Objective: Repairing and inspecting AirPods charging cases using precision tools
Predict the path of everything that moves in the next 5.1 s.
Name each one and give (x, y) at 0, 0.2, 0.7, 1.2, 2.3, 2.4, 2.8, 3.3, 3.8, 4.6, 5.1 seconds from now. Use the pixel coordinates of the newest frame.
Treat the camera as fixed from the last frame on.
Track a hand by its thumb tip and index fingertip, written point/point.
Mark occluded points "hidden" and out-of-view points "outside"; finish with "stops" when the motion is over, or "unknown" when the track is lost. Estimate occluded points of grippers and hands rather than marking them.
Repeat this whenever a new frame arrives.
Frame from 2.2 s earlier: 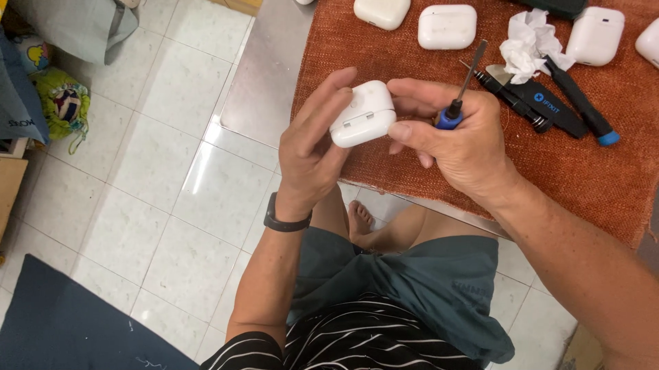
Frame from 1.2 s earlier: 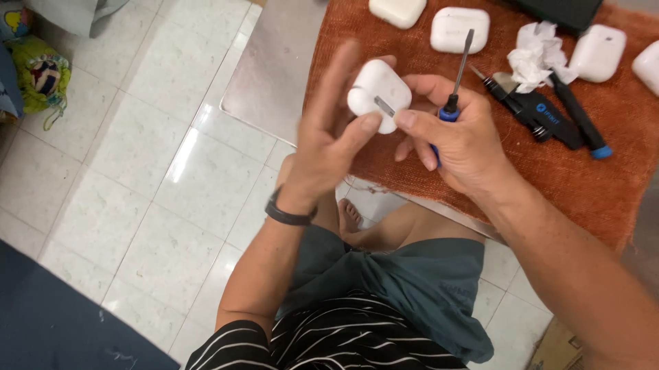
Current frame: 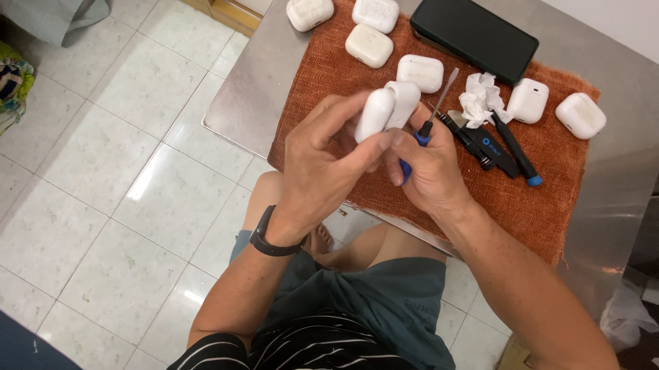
white AirPods Pro case: (387, 111) (395, 118) (386, 114) (360, 112) (340, 121) (341, 122) (346, 122) (347, 117) (347, 115) (348, 116) (349, 120)
blue-handled flat screwdriver: (424, 131) (430, 133) (422, 135) (410, 134) (370, 133) (367, 134) (368, 133) (367, 126) (362, 123) (350, 127) (346, 130)
left hand: (392, 133)/(380, 92) (394, 146)/(391, 117) (382, 138)/(381, 101) (360, 123)/(336, 78) (344, 134)/(336, 91) (343, 136)/(337, 90) (346, 135)/(344, 89) (345, 130)/(349, 99) (343, 125)/(346, 104) (345, 125)/(349, 82) (340, 131)/(343, 80)
right hand: (392, 132)/(387, 99) (394, 131)/(392, 104) (396, 128)/(386, 120) (414, 107)/(381, 106) (383, 138)/(382, 146) (379, 141)/(381, 149) (381, 141)/(385, 153) (382, 134)/(391, 149) (390, 144)/(383, 134) (360, 134)/(373, 150) (361, 140)/(369, 152)

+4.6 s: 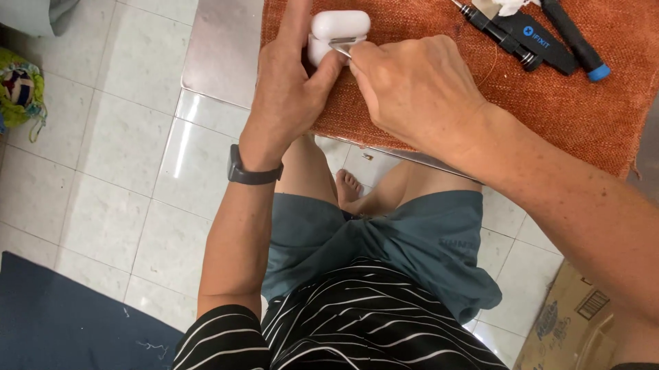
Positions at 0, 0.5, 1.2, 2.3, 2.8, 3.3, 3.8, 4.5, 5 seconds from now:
white AirPods Pro case: (338, 37) (340, 42) (337, 42) (346, 32) (346, 28) (321, 21) (320, 15) (328, 32) (344, 26)
blue-handled flat screwdriver: (344, 52) (341, 57) (344, 63) (409, 58) (413, 63) (382, 46) (394, 54) outside (443, 103)
left hand: (338, 51)/outside (333, 60)/outside (326, 67)/outside (344, 59)/outside (336, 47)/outside (317, 30)/outside outside (329, 45)/(327, 5) (348, 48)/(340, 17)
right hand: (357, 59)/(377, 75) (361, 66)/(373, 80) (378, 79)/(375, 76) (355, 5)/(346, 46) (363, 3)/(341, 46) (322, 69)/outside (343, 34)/outside (389, 5)/outside (389, 7)/(400, 54)

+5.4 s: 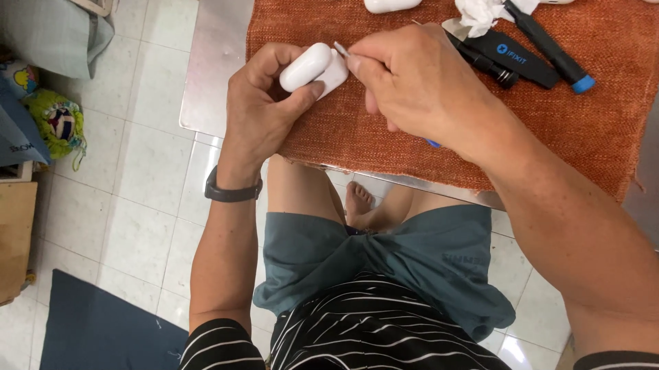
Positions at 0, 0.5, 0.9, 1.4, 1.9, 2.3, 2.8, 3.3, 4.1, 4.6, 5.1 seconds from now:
white AirPods Pro case: (314, 71) (311, 74) (315, 81) (315, 86) (306, 79) (305, 81) (311, 85) (303, 82) (294, 62) (282, 60) (295, 60)
blue-handled flat screwdriver: (431, 142) (430, 151) (423, 146) (413, 118) (413, 119) (409, 110) (414, 97) (398, 106) (379, 98) (369, 103) (369, 119)
left hand: (321, 84)/(308, 66) (325, 87)/(318, 66) (330, 90)/(327, 52) (330, 85)/(320, 73) (323, 88)/(313, 52) (324, 90)/(307, 65) (329, 94)/(317, 61) (325, 90)/(311, 58) (310, 87)/(286, 21) (290, 66)/(268, 32) (286, 65)/(280, 28)
right hand: (354, 61)/(370, 102) (355, 80)/(378, 109) (368, 87)/(355, 111) (368, 86)/(363, 102) (371, 78)/(363, 101) (360, 76)/(356, 103) (369, 84)/(366, 96) (318, 47)/(328, 73) (314, 71)/(314, 34) (306, 85)/(304, 69) (307, 85)/(311, 85)

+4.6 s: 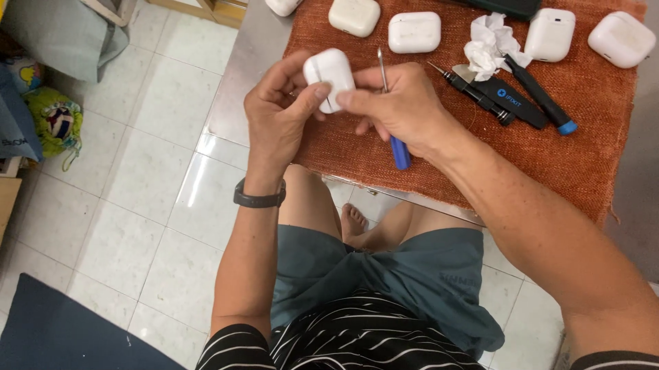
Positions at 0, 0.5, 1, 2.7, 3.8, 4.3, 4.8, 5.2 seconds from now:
white AirPods Pro case: (329, 80) (342, 80) (341, 77) (332, 85) (606, 83) (621, 73) stops
blue-handled flat screwdriver: (393, 125) (392, 142) (396, 144) hidden outside (453, 114) (516, 148) (516, 148)
white AirPods Pro case: (414, 32) (414, 32) (414, 32) (414, 32) (414, 32) (414, 53) (376, 102) (372, 105)
left hand: (327, 88)/(310, 57) (326, 86)/(324, 54) (337, 100)/(323, 52) (339, 96)/(330, 74) (580, 59)/(593, 50) (415, 64)/(413, 22) (395, 127)/(383, 70) (347, 85)/(358, 69)
right hand: (340, 104)/(338, 92) (341, 105)/(342, 105) (345, 93)/(350, 120) unknown

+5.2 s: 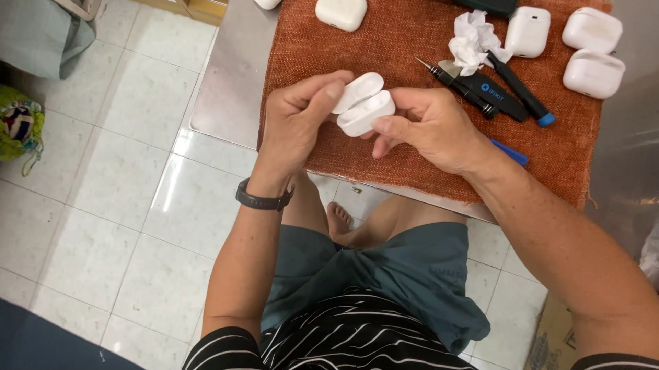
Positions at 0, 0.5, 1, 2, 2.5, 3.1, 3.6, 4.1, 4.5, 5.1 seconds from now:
white AirPods Pro case: (364, 106) (362, 109) (366, 118) (348, 97) outside (565, 3) outside (556, 2) stops
narrow white AirPods case: (527, 32) (527, 32) (527, 32) (527, 32) (527, 32) hidden hidden (476, 53) (466, 54) (473, 55)
left hand: (337, 85)/(348, 69) (341, 96)/(345, 74) (344, 118)/(359, 106) (340, 114)/(334, 75) outside (562, 21)/(557, 3) (545, 26)/outside (491, 49)/(514, 8) (478, 10)/(486, 6) (479, 28)/(485, 15)
right hand: (375, 124)/(363, 107) (371, 128)/(360, 107) (373, 137)/(363, 105) (387, 110)/(380, 91) (614, 1)/outside outside outside/(642, 11) (474, 73)/(465, 53) (457, 86)/(457, 60) (469, 77)/(462, 65)

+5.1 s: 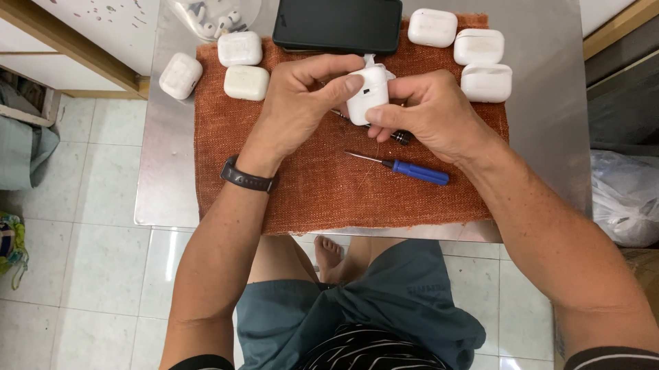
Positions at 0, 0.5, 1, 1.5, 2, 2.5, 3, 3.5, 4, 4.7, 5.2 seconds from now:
narrow white AirPods case: (368, 96) (368, 95) (364, 95) (366, 101) (369, 102) (361, 77) (427, 76) stops
white AirPods Pro case: (479, 46) (479, 46) (479, 46) (479, 46) (479, 46) (479, 46) (475, 47) (473, 29) (465, 30) (445, 36) (453, 23)
left hand: (356, 77)/(361, 63) (362, 97)/(368, 71) (352, 82)/(357, 68) (356, 97)/(360, 82) (361, 100)/(363, 82) (361, 89)/(357, 47) (431, 65)/(441, 47) (464, 45)/(465, 3) (448, 26)/(454, 3) (426, 12)/outside (434, 20)/outside
right hand: (366, 117)/(360, 106) (364, 122)/(359, 100) (360, 114)/(355, 86) (358, 117)/(358, 80) (359, 122)/(358, 83) (378, 93)/(380, 85) (457, 56)/(480, 42) (456, 53)/outside (453, 53)/outside (443, 59)/outside (438, 57)/outside

